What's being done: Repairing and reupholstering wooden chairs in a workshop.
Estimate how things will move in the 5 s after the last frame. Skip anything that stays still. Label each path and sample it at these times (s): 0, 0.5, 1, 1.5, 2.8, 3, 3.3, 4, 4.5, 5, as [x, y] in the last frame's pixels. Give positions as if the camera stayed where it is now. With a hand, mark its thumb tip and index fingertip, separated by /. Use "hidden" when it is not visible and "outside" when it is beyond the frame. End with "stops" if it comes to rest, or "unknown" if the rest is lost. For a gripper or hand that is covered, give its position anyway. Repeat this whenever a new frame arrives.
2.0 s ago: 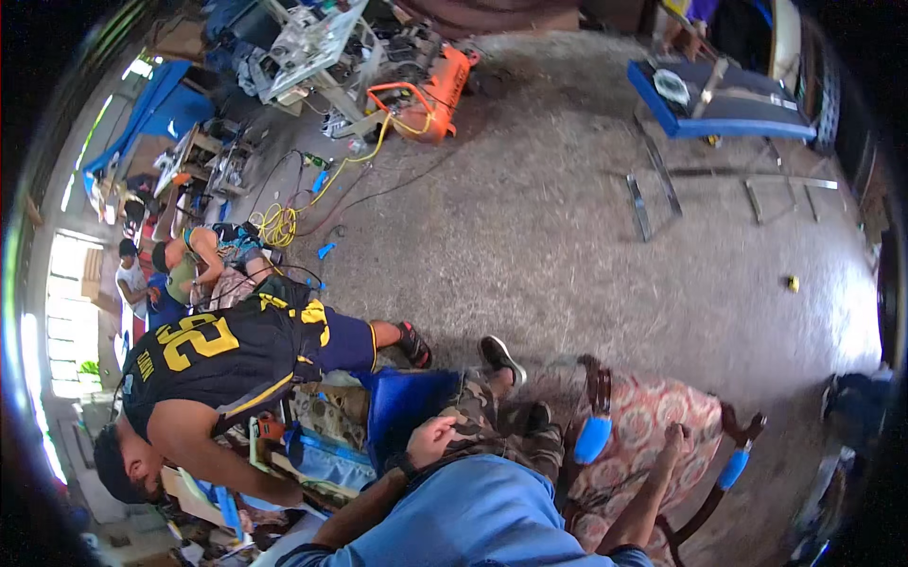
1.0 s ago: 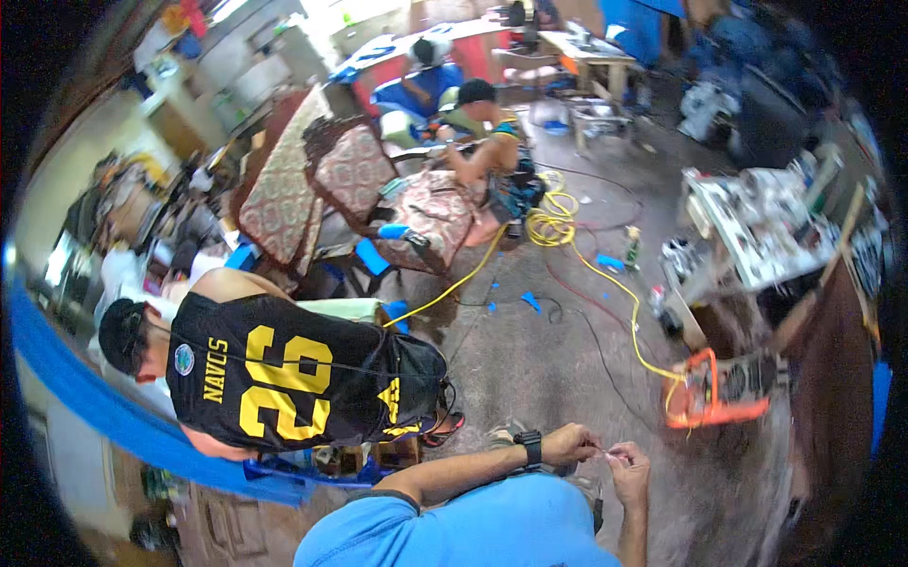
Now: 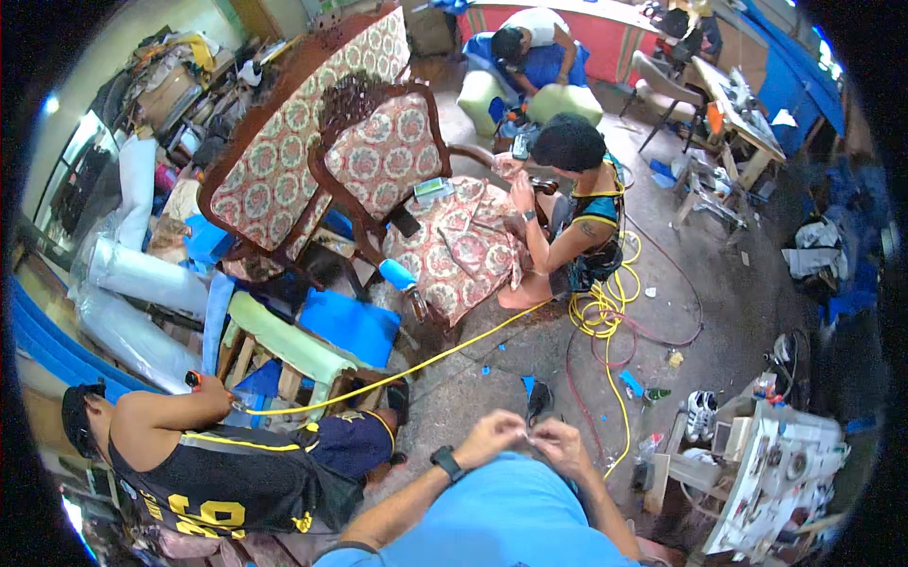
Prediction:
curved upholstery needle: [526, 434] [502, 344] [479, 320] [505, 344] [497, 334] [494, 324] [510, 305] [610, 299] [624, 280] [590, 292]
left hand: [522, 428]/[523, 424] [489, 344]/[500, 347] [460, 317]/[469, 322] [493, 341]/[501, 345] [492, 329]/[496, 336] [488, 320]/[492, 326] [497, 300]/[502, 304] [608, 290]/[610, 304] [626, 278]/[628, 292] [592, 296]/[593, 303]
right hand: [533, 442]/[536, 436] [512, 354]/[508, 343] [502, 309]/[502, 307] [500, 258]/[503, 260] [468, 246]/[467, 241] [524, 279]/[527, 280] [526, 309]/[523, 312] [608, 316]/[601, 319] [631, 275]/[624, 278] [597, 288]/[598, 292]

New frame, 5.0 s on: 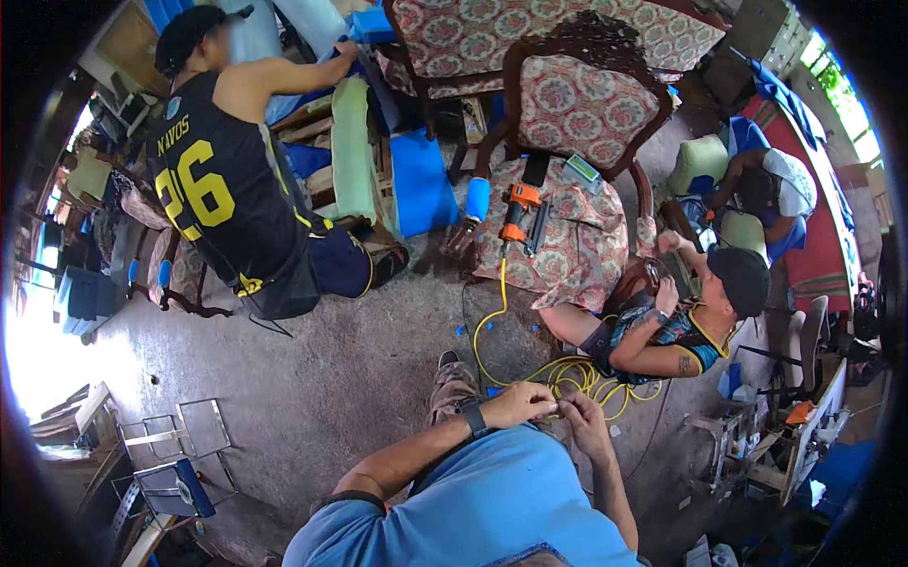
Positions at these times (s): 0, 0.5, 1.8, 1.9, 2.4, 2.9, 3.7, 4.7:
curved upholstery needle: [558, 404] [482, 350] [496, 278] [498, 275] [470, 277] [470, 284] hidden hidden
loose floral fabric piece: [575, 252] [575, 252] [575, 252] [575, 252] [556, 239] [599, 212] [585, 219] [585, 219]
left hand: [554, 409]/[549, 412] [474, 352]/[480, 358] [499, 277]/[498, 280] [501, 274]/[500, 278] [472, 275]/[471, 277] [474, 277]/[470, 284] [483, 283]/[483, 286] [603, 470]/[602, 468]
right hand: [564, 409]/[562, 411] [549, 371]/[544, 376] [568, 323]/[566, 330] [568, 327]/[565, 334] [556, 252]/[559, 250] [583, 223]/[578, 222] [531, 363]/[530, 371] [495, 499]/[492, 498]

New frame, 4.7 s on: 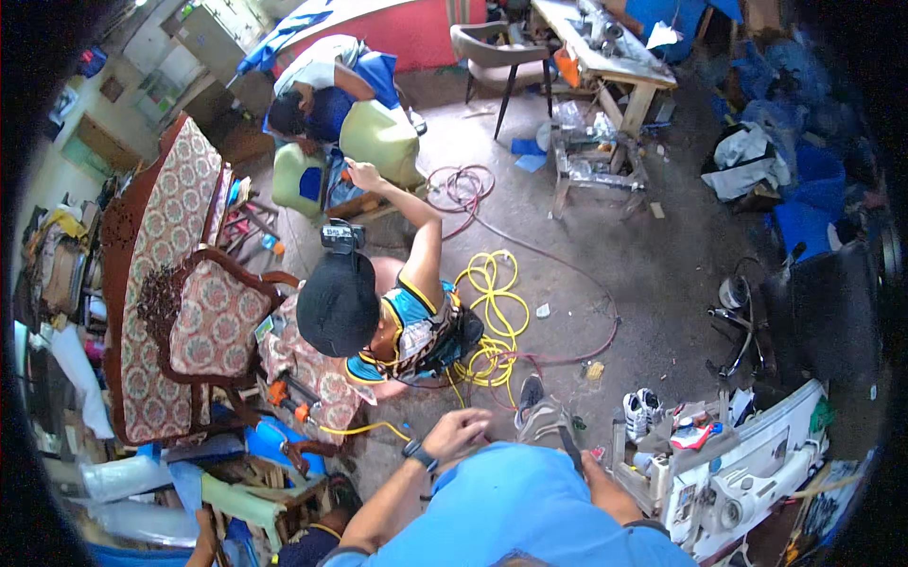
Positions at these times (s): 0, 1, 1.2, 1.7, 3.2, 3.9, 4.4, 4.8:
left hand: [484, 424]/[489, 417] [445, 242]/[452, 245] [489, 212]/[492, 218] [493, 213]/[498, 221] [437, 213]/[444, 217] [436, 184]/[440, 184] [365, 186]/[365, 186] [328, 182]/[326, 183]
right hand: [570, 461]/[572, 459] [612, 336]/[615, 342] [626, 272]/[625, 283] [615, 240]/[617, 248] [412, 175]/[414, 175] [375, 190]/[378, 190] [345, 189]/[348, 195] [322, 168]/[322, 175]

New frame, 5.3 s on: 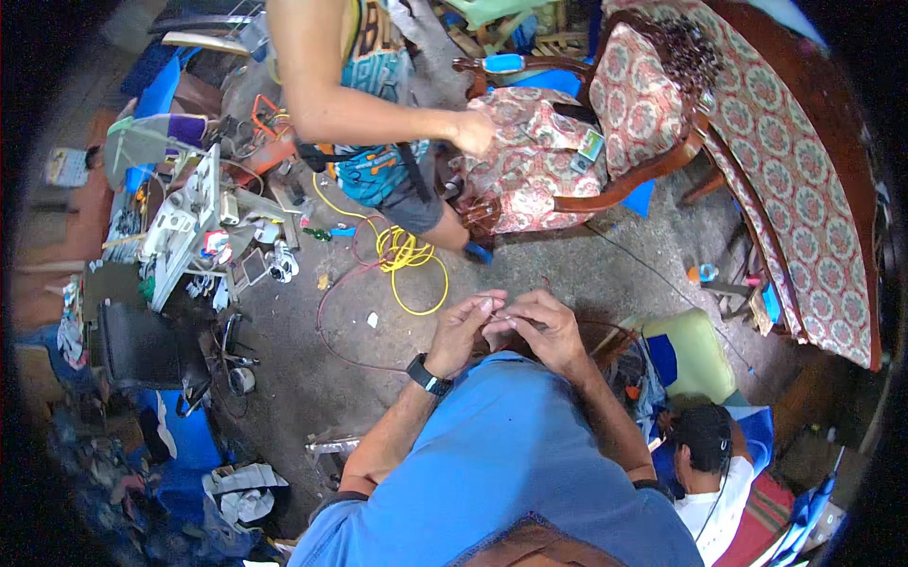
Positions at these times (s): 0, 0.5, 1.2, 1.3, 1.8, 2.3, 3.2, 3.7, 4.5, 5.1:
tangle of orange thread: hidden hidden hidden hidden [432, 211] [432, 211] [451, 229] [382, 185] [247, 292] [221, 414]
curved upholstery needle: [499, 310] [484, 339] [465, 368] [447, 365] [318, 372] [306, 346] [345, 278] [365, 247] [302, 303] [285, 370]
left hand: [488, 303]/[503, 302] [484, 336]/[488, 331] [456, 370]/[456, 374] [443, 372]/[444, 373] [319, 371]/[324, 372] [306, 344]/[309, 348] [341, 290]/[343, 289] [368, 260]/[369, 268] [294, 305]/[297, 306] [284, 368]/[286, 359]
right hand: [521, 321]/[513, 310] [499, 344]/[500, 343] [487, 355]/[487, 357] [498, 357]/[499, 355] [405, 370]/[413, 369] [388, 281]/[392, 281] [465, 225]/[465, 229] [404, 208]/[402, 215] [209, 366]/[221, 355] outside

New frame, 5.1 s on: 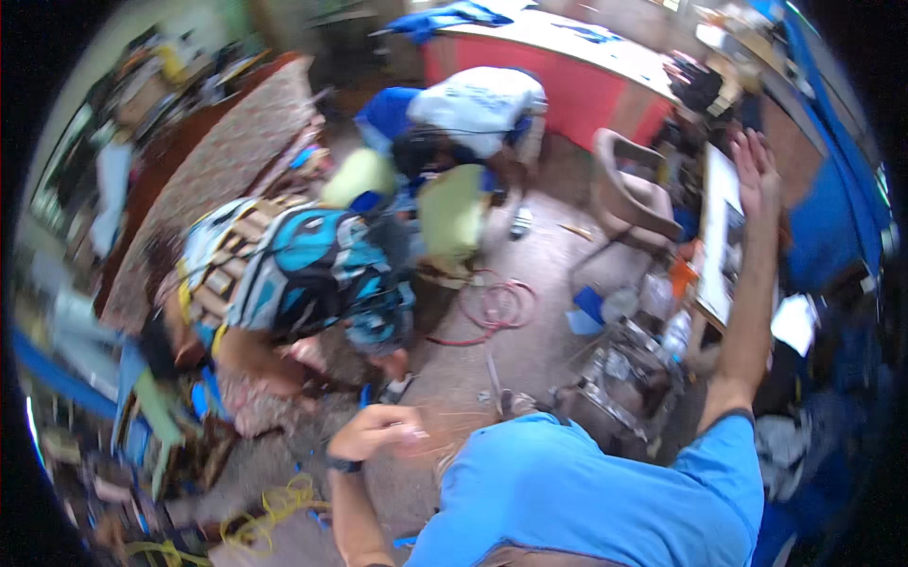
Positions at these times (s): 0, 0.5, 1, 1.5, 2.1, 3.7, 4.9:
tangle of orange thread: [443, 431] [498, 348] [494, 276] [633, 141] [703, 106] [690, 190] [498, 481]
curved upholstery needle: [423, 432] [364, 339] [438, 263] [632, 110] [709, 45] hidden [572, 548]
left hand: [411, 428]/[411, 438] [364, 328]/[365, 340] [438, 256]/[444, 264] [633, 111]/[631, 123] [713, 60]/[709, 68] [662, 193]/[664, 196] [580, 548]/[571, 544]
right hand: [761, 151]/[756, 136] [839, 258]/[837, 247] unknown

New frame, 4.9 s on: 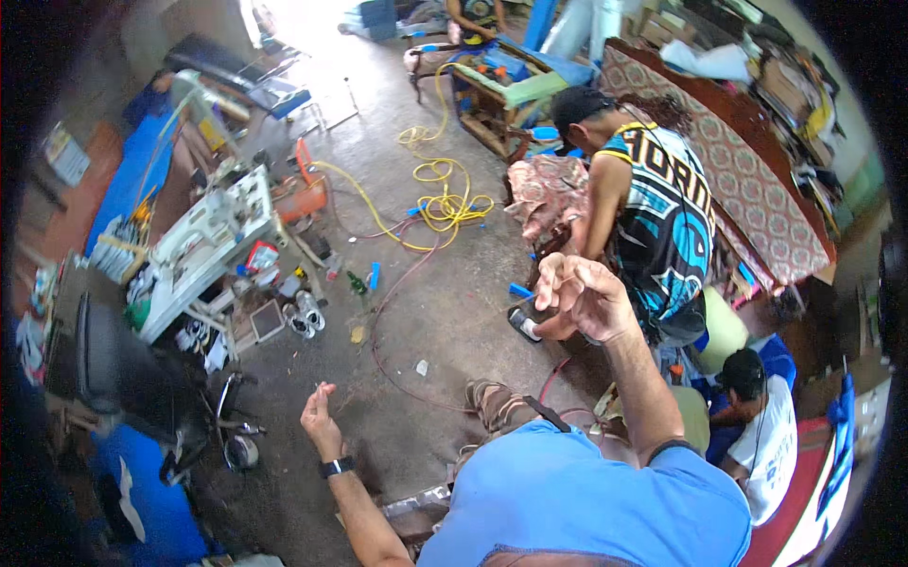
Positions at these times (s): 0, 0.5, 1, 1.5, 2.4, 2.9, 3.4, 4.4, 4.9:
tangle of orange thread: [440, 344] [522, 243] [530, 185] [488, 121] [470, 111] [485, 121] [497, 105] [485, 123] [404, 167]
curved upholstery needle: [324, 384] [319, 344] [393, 235] [474, 137] [460, 104] [472, 131] [455, 123] [391, 162] [370, 210]
left hand: [318, 389]/[328, 386] [314, 341]/[322, 345] [322, 297]/[323, 303] [466, 139]/[472, 142] [454, 110]/[454, 110] [470, 132]/[473, 135] [453, 124]/[457, 132] [390, 159]/[391, 168] [374, 205]/[376, 215]
right hand: [589, 266]/[569, 289] [637, 166]/[629, 178] [602, 107]/[587, 104] [510, 96]/[507, 93] [498, 115]/[496, 116] [511, 106]/[508, 108] [543, 87]/[540, 89] [549, 85]/[552, 85] [530, 90]/[528, 89]

